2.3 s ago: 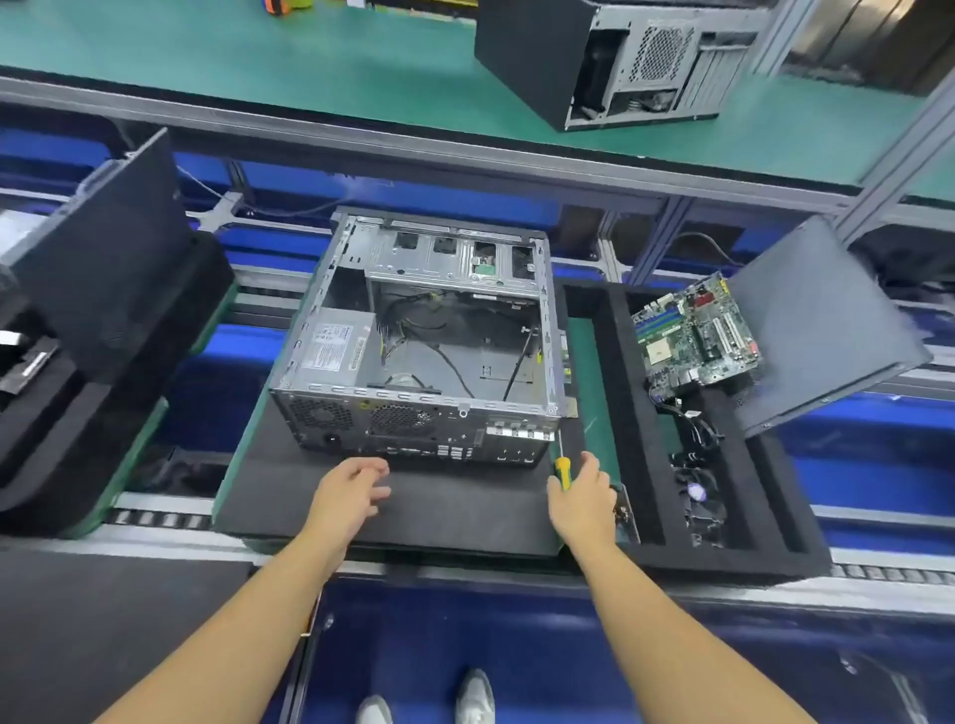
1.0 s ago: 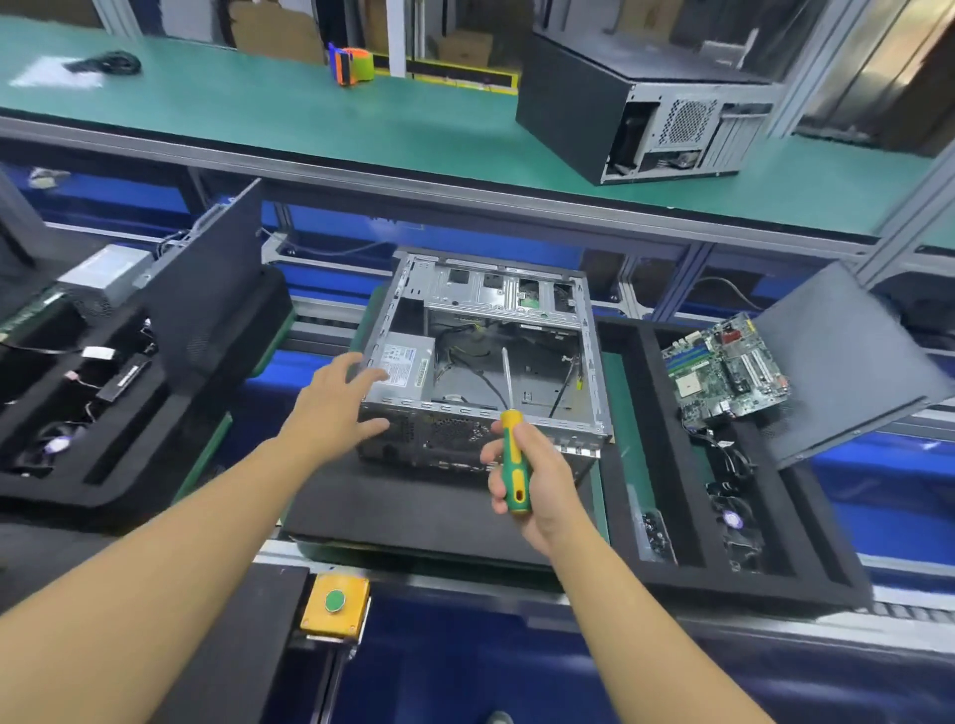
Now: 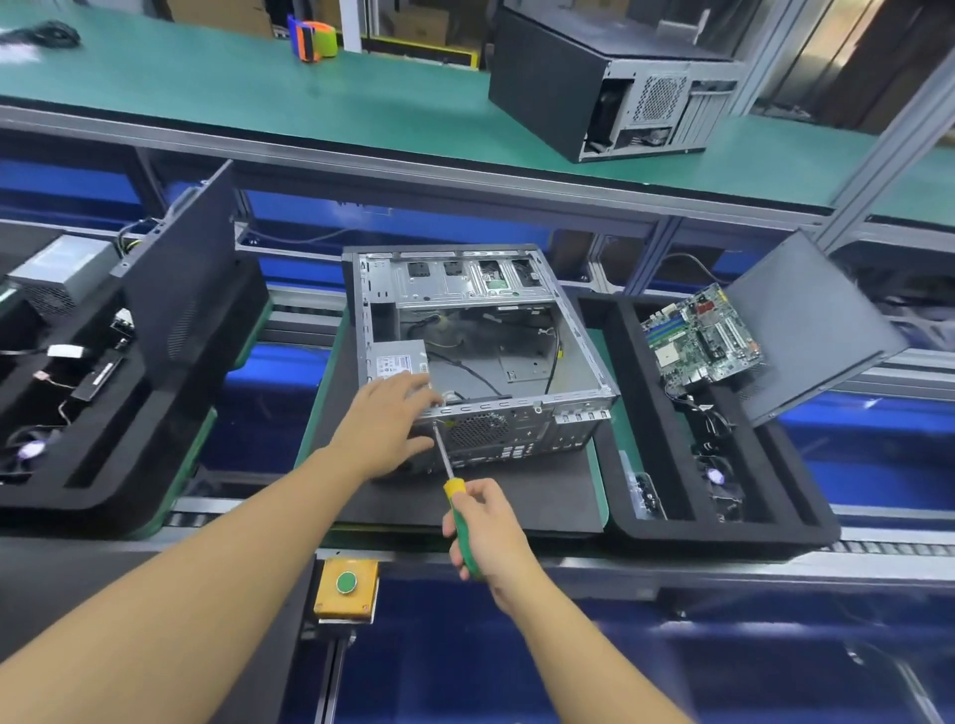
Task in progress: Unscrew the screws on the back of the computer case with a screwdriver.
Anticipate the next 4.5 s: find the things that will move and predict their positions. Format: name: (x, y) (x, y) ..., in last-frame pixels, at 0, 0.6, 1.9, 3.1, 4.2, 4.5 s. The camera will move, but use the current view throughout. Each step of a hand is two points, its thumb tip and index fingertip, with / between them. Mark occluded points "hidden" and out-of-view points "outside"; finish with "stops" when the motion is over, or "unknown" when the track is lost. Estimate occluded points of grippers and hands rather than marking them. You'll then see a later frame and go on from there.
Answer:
left hand: (437, 441)/(440, 397) (435, 434)/(440, 399) (427, 421)/(422, 417) (458, 486)/(464, 486) (472, 491)/(467, 498) (462, 493)/(470, 496)
right hand: (455, 491)/(452, 499) (460, 492)/(448, 501) (435, 483)/(447, 495) (460, 502)/(431, 528) (457, 513)/(453, 528) (460, 524)/(458, 537)

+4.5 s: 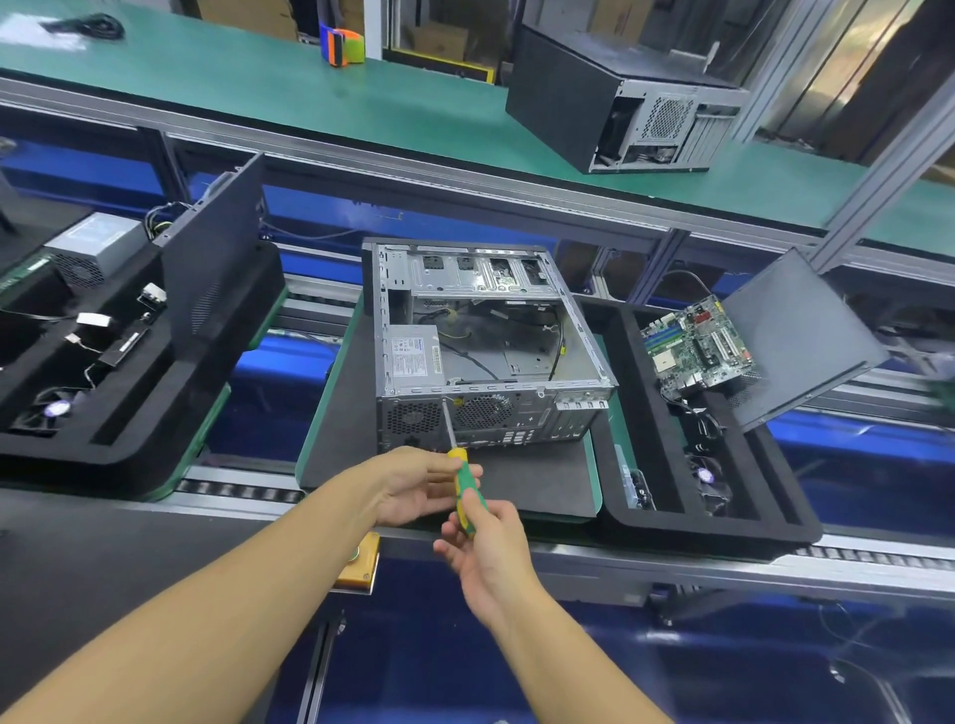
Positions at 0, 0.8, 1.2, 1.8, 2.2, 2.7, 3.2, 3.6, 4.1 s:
right hand: (464, 490)/(462, 503) (446, 497)/(459, 499) (452, 493)/(453, 498) (450, 491)/(457, 493) (461, 493)/(447, 498) (475, 489)/(446, 501) (481, 487)/(450, 496) (462, 469)/(452, 476) (450, 480)/(464, 476)

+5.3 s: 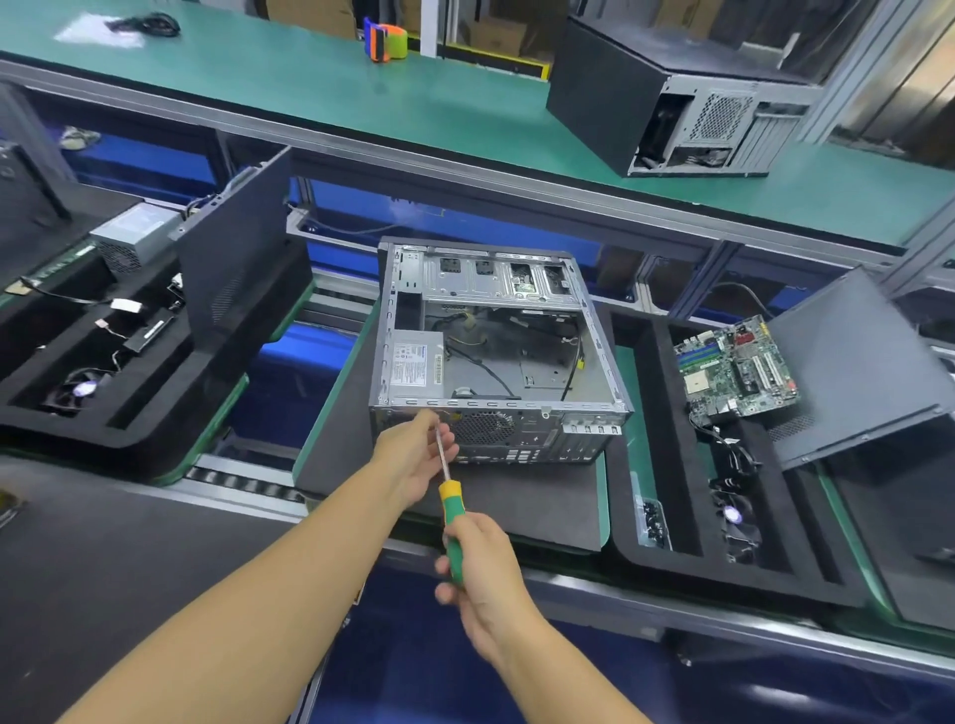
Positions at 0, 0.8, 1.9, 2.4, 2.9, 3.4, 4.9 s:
green and yellow screwdriver: (452, 502) (415, 500) (394, 490) (388, 486) (375, 488) (377, 490) (391, 491)
left hand: (440, 423)/(443, 426) (411, 425)/(430, 447) (401, 426)/(426, 440) (421, 465)/(394, 494) (387, 452)/(401, 493) (391, 458)/(407, 491) (395, 467)/(413, 477)
right hand: (448, 532)/(441, 527) (414, 518)/(401, 523) (392, 504)/(378, 512) (375, 505)/(381, 505) (353, 513)/(356, 532) (372, 511)/(358, 525) (401, 493)/(370, 511)

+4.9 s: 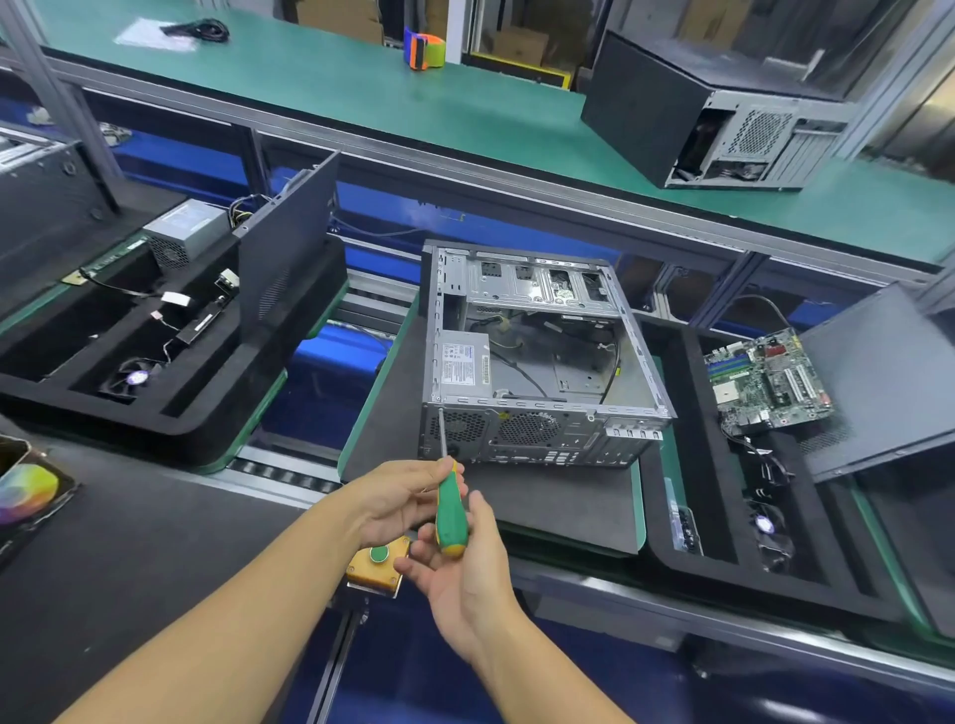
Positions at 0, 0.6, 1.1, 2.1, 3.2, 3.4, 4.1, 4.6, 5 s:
green and yellow screwdriver: (449, 485) (448, 483) (448, 486) (449, 486) (458, 487) (457, 488) (461, 486) (470, 491) (616, 495)
left hand: (453, 463)/(466, 473) (447, 466)/(460, 472) (447, 472)/(460, 470) (450, 469)/(459, 469) (442, 414)/(451, 420) (440, 415)/(451, 421) (428, 415)/(454, 420) (419, 451)/(436, 440) (574, 494)/(587, 491)
right hand: (461, 487)/(430, 504) (470, 491)/(432, 510) (465, 495)/(433, 509) (456, 488)/(431, 498) (453, 515)/(464, 501) (451, 517)/(461, 502) (453, 516)/(464, 502) (463, 519)/(470, 508) (605, 517)/(594, 491)

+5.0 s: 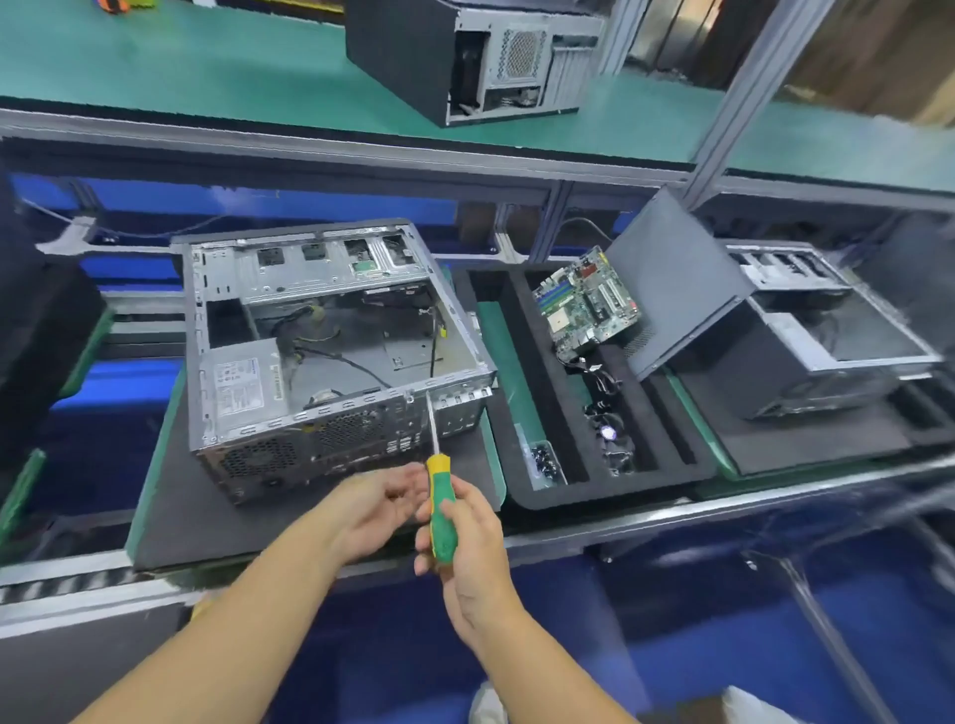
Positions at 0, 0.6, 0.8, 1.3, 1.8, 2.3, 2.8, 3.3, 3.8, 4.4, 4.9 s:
green and yellow screwdriver: (440, 478) (639, 412) (628, 407) (491, 439) (302, 570) (319, 557) (337, 548) (342, 545) (346, 547) (342, 546) (358, 544)
open computer case: (331, 358) (331, 358) (331, 358) (331, 358) (331, 358) (331, 358) (351, 345) (353, 347) stops
left hand: (415, 483)/(430, 472) (564, 429)/(560, 439) (550, 408)/(550, 422) (473, 465)/(479, 473) (234, 555)/(251, 538) (303, 526)/(313, 522) (268, 447)/(258, 409) (275, 448)/(263, 410) (277, 447)/(264, 411) (279, 450)/(268, 415) (272, 466)/(277, 434)
right hand: (434, 506)/(417, 482) (643, 437)/(629, 417) (632, 432)/(620, 413) (488, 453)/(468, 448) (304, 581)/(283, 594) (315, 561)/(299, 573) (338, 556)/(325, 561) (347, 552)/(335, 552) (348, 556)/(327, 563) (347, 560)/(332, 570) (364, 558)/(355, 564)

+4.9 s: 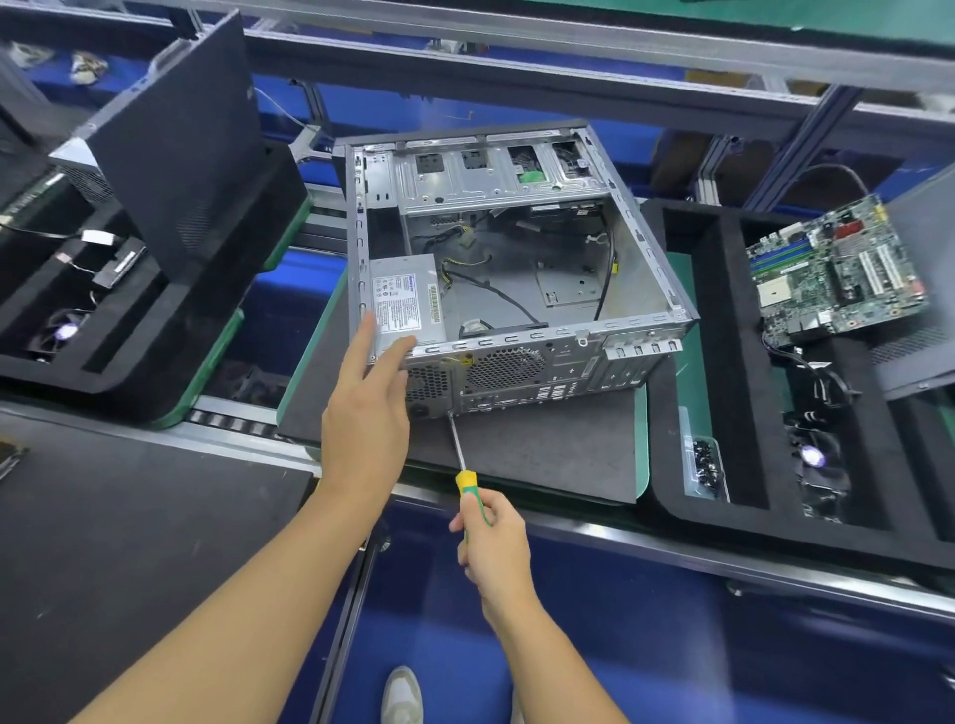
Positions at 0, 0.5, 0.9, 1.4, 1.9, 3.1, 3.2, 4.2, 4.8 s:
left hand: (399, 375)/(410, 342) (398, 392)/(406, 337) (397, 397)/(407, 339) (401, 410)/(410, 341) (399, 413)/(407, 341) (403, 413)/(408, 338) (402, 413)/(408, 339) (390, 418)/(406, 338) (392, 411)/(401, 334)
right hand: (470, 499)/(460, 501) (474, 518)/(447, 515) (476, 514)/(484, 504) (448, 522)/(465, 518) (458, 517)/(455, 520) (480, 515)/(448, 526) (470, 512)/(464, 520) (455, 502)/(461, 502) (450, 525)/(471, 491)

